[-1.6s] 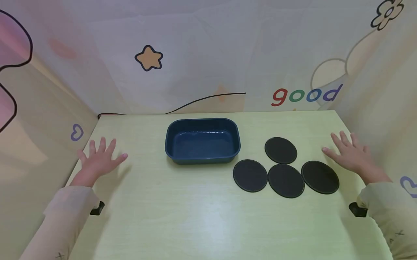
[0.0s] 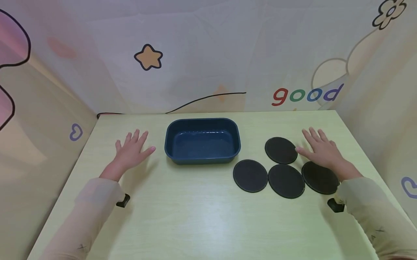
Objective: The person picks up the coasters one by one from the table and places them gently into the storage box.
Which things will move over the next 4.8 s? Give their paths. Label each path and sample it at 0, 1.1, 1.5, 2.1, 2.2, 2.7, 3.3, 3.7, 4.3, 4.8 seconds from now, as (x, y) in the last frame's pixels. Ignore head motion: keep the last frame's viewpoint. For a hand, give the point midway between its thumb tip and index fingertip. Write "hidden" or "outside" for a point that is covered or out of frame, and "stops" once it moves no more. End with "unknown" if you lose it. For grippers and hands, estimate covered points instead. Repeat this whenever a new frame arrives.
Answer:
left hand: (157, 138) (169, 132) (172, 133) stops
right hand: (296, 139) (286, 141) (287, 139) (286, 142) (287, 142) (286, 144) (286, 147) stops

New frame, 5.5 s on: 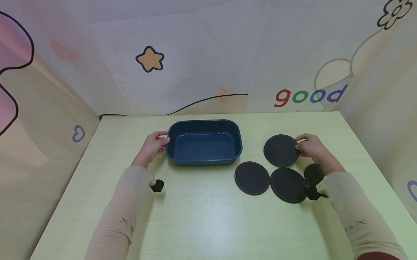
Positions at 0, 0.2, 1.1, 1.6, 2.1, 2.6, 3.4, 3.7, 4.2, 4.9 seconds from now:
black round coaster: (281, 150) (280, 148) (254, 132) (233, 133) (218, 137) (207, 141) (204, 145) stops
right hand: (291, 142) (289, 140) (266, 126) (247, 126) (231, 129) (220, 132) (216, 137) (215, 139) (218, 138) (237, 145)

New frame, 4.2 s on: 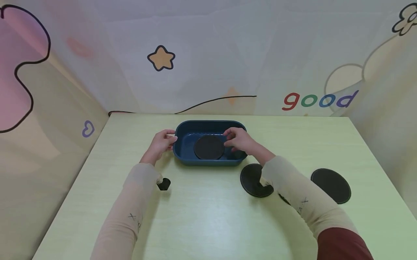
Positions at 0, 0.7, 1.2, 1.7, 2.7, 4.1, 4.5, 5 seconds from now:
black round coaster: (258, 181) (258, 181) (258, 181) (258, 181) (258, 180) (263, 179) (260, 168) (244, 148)
right hand: (225, 139) (245, 147) (258, 152) (260, 157) (258, 165) (266, 159) (265, 151) (256, 135)

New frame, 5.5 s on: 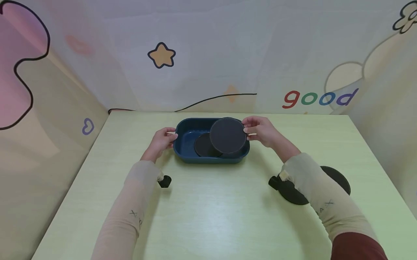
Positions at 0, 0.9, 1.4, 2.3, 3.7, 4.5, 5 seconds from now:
black round coaster: (228, 135) (210, 138) (209, 141) (210, 144) stops
right hand: (242, 127) (225, 132) (223, 134) (224, 138) (233, 139) (260, 148) (275, 151)

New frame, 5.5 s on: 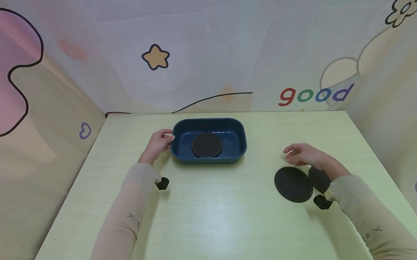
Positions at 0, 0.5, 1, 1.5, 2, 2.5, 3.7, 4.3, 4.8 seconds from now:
black round coaster: (294, 184) (294, 184) (294, 184) (294, 184) (294, 185) (295, 183) (277, 147) (255, 134) (233, 132)
right hand: (281, 154) (286, 161) (287, 167) (288, 168) (290, 168) (293, 163) (287, 135) (267, 125) (247, 126)

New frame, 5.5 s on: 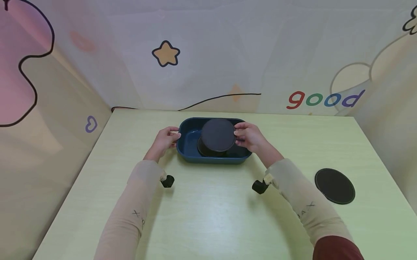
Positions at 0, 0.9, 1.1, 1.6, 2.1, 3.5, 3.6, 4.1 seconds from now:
black round coaster: (218, 135) (212, 140) (211, 141) (212, 142) stops
right hand: (235, 130) (227, 135) (226, 135) (226, 136) (227, 137) (238, 136) (241, 136) (261, 140)

